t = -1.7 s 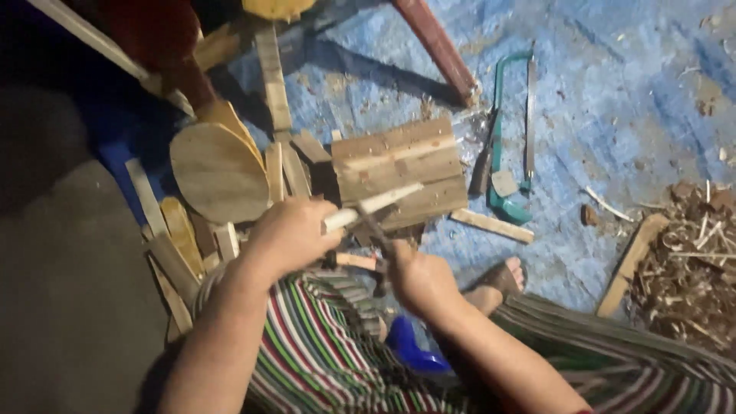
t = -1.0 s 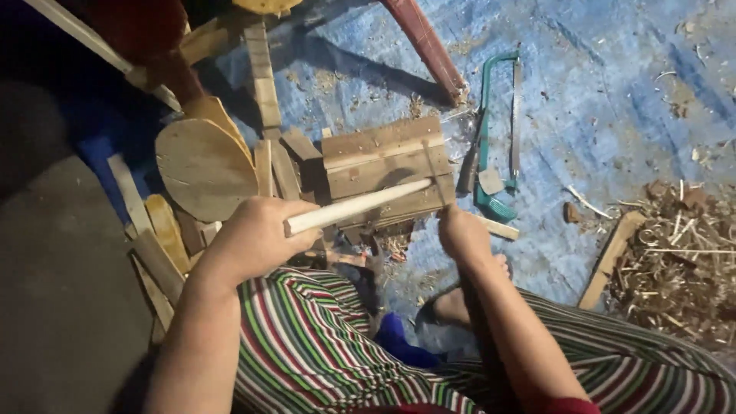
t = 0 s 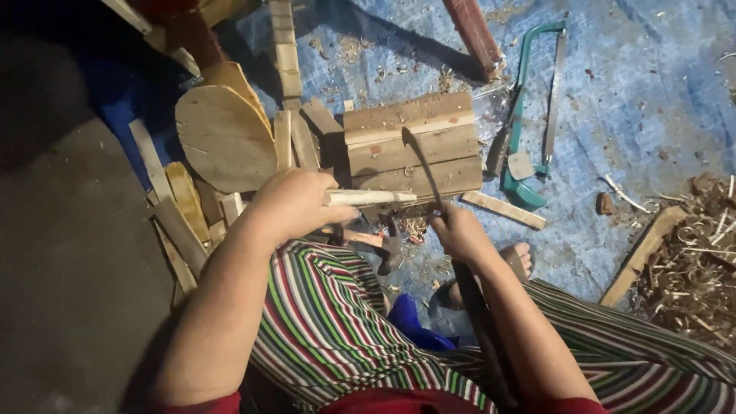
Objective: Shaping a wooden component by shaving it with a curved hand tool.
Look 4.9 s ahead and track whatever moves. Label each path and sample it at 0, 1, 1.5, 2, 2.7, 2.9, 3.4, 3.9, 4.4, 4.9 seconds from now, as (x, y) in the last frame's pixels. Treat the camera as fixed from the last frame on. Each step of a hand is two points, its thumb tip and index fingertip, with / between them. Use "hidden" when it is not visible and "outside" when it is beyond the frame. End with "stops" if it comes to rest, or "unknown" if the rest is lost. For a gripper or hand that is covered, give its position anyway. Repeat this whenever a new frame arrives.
pale wooden slat: (362, 198) (363, 195) (366, 195) (380, 189) (383, 183) (371, 191) (371, 194) (369, 194) (379, 183) (381, 184)
long-handled curved knife: (444, 216) (410, 222) (393, 223) (396, 230) (404, 223) (422, 215) (419, 215) (420, 210) (459, 196) (454, 195)
left hand: (349, 213)/(334, 191) (344, 221)/(319, 213) (354, 220)/(329, 202) (337, 215)/(349, 182) (349, 210)/(350, 183) (350, 218)/(345, 180) (354, 216)/(343, 202) (359, 211)/(345, 201) (354, 200)/(353, 184) (352, 206)/(353, 184)
right hand: (431, 219)/(433, 216) (401, 233)/(402, 227) (393, 239)/(392, 228) (394, 244)/(389, 237) (400, 233)/(396, 228) (414, 219)/(411, 218) (411, 218)/(412, 217) (413, 213)/(418, 211) (451, 207)/(448, 205) (443, 209)/(444, 205)

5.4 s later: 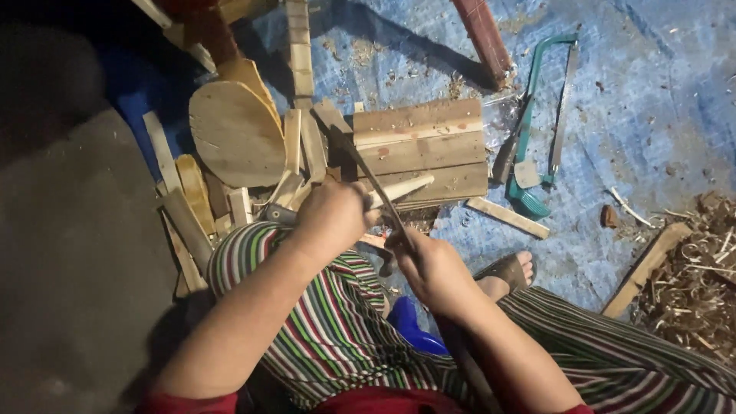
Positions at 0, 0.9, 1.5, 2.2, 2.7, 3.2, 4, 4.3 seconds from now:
pale wooden slat: (391, 193) (391, 188) (385, 199) (398, 177) (391, 193) (385, 195) stops
long-handled curved knife: (406, 239) (400, 245) (417, 223) (483, 208) (420, 223) (409, 220) (419, 218) (415, 216)
left hand: (369, 217)/(358, 211) (360, 215)/(347, 214) (362, 215)/(343, 219) (362, 194)/(359, 176) (373, 210)/(361, 195) (366, 214)/(342, 209) stops
right hand: (401, 258)/(398, 248) (396, 258)/(391, 247) (413, 235)/(413, 228) (476, 215)/(474, 214) (417, 243)/(413, 230) (410, 236)/(406, 229) (412, 224)/(414, 224) (413, 230)/(411, 226)

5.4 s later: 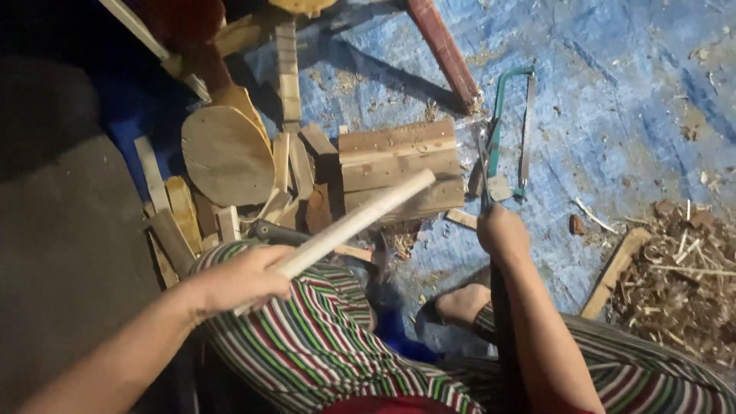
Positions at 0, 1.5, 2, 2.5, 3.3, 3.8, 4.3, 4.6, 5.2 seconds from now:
pale wooden slat: (339, 235) (348, 235) (340, 251) (321, 257) (330, 262) (322, 260) (336, 226) (342, 232) (332, 236)
long-handled curved knife: (486, 207) (456, 205) (366, 259) (432, 209) (384, 233) (450, 204) (363, 251) (340, 270) (400, 228)
left hand: (289, 286)/(302, 267) (287, 304)/(315, 254) (292, 307)/(305, 300) (278, 322)/(309, 298) (299, 300)/(317, 278) (280, 303)/(295, 270) (299, 276)/(287, 256) (301, 278)/(291, 264) (281, 285)/(281, 260)
right hand: (482, 215)/(485, 216) (448, 220)/(450, 221) (386, 271)/(395, 264) (445, 233)/(440, 221) (414, 256)/(410, 242) (458, 220)/(458, 213) (391, 271)/(393, 257) (375, 290)/(379, 278) (411, 246)/(418, 242)

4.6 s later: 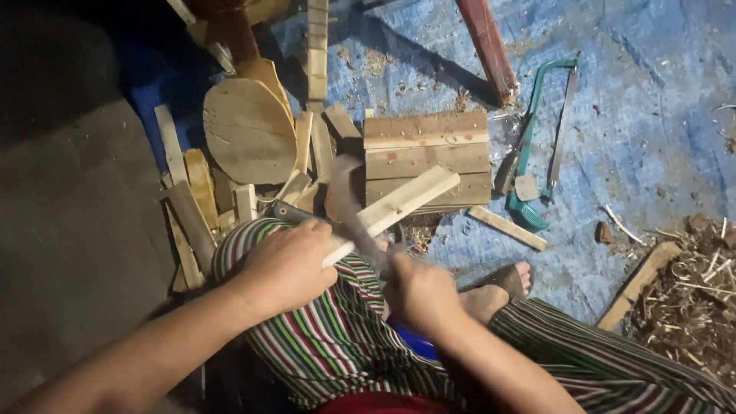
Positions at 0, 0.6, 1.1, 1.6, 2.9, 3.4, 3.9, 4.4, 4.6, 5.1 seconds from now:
pale wooden slat: (374, 220) (362, 223) (343, 218) (350, 223) (395, 228) (263, 117) (366, 131) (365, 126) (397, 162) (423, 187)
long-handled curved knife: (383, 263) (451, 225) (513, 216) (480, 248) (480, 248) (480, 248) (480, 248) (468, 231) (484, 231) (576, 224)
left hand: (328, 263)/(318, 247) (307, 268)/(308, 242) (265, 276)/(277, 242) (279, 276)/(281, 231) (313, 213)/(332, 177) (203, 135)/(218, 97) (313, 178)/(321, 152) (406, 162)/(410, 141) (418, 175)/(420, 157) (433, 181)/(438, 168)
right hand: (397, 281)/(403, 270) (438, 241)/(445, 237) (492, 227)/(495, 228) (459, 215)/(476, 209) (575, 289)/(570, 320) (682, 384)/(674, 374) unknown

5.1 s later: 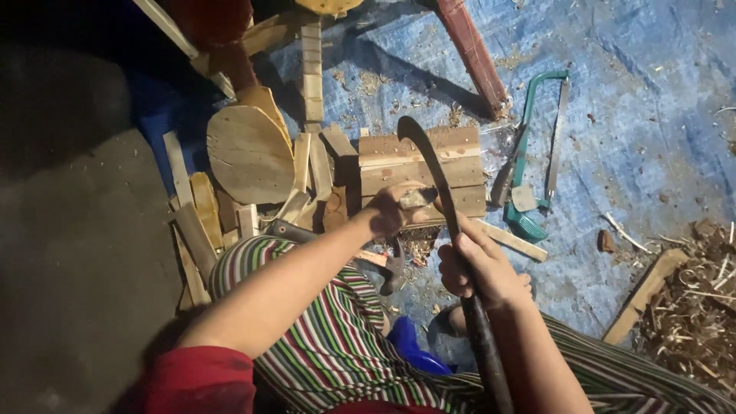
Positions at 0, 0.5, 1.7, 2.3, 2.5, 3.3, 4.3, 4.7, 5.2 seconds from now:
pale wooden slat: (414, 200) (379, 203) (376, 207) (379, 203) (379, 198) (382, 209) (383, 207) (380, 204) (380, 201)
long-handled curved knife: (457, 236) (419, 233) (398, 218) (385, 234) (390, 226) (384, 231) (384, 231) (384, 243) (389, 233)
left hand: (423, 194)/(428, 181) (366, 218)/(370, 199) (353, 227)/(347, 212) (355, 221)/(336, 223) (352, 220)/(338, 223) (341, 225)/(336, 225) (338, 225)/(338, 224) (334, 217)/(330, 222) (332, 214)/(327, 219)
right hand: (461, 235)/(438, 199) (419, 256)/(411, 243) (410, 258)/(402, 259) (398, 267)/(399, 267) (399, 253)/(399, 246) (393, 264)/(392, 261) (397, 266)/(397, 270) (391, 275)/(395, 269) (392, 261)/(393, 254)

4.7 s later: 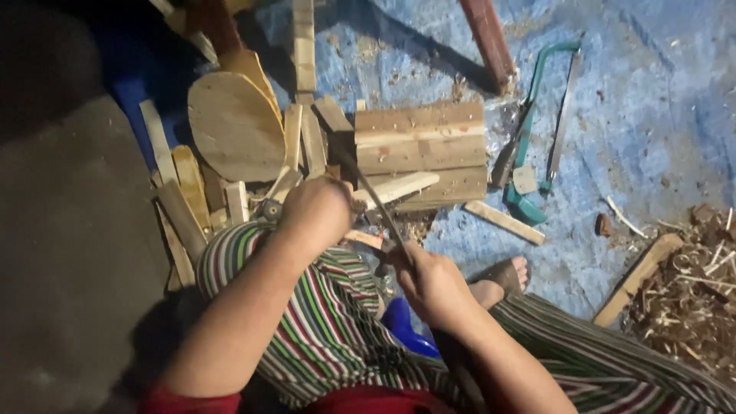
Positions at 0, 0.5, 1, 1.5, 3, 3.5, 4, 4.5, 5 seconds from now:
pale wooden slat: (389, 191) (390, 188) (385, 191) (384, 194) (402, 194) (435, 200) (372, 161) (373, 160) (392, 185)
long-handled curved knife: (406, 253) (403, 233) (407, 228) (414, 220) (453, 248) (535, 232) (495, 227) (462, 223) (425, 241)
left hand: (340, 203)/(335, 207) (338, 200)/(333, 205) (332, 202)/(331, 204) (339, 205)/(340, 189) (359, 212)/(380, 195) (378, 215)/(406, 194) (373, 179)/(364, 151) (371, 178)/(356, 161) (377, 212)/(363, 212)
right hand: (398, 265)/(402, 259) (398, 249)/(399, 241) (401, 244)/(403, 237) (410, 233)/(411, 229) (437, 209)/(433, 180) (528, 210)/(535, 200) unknown

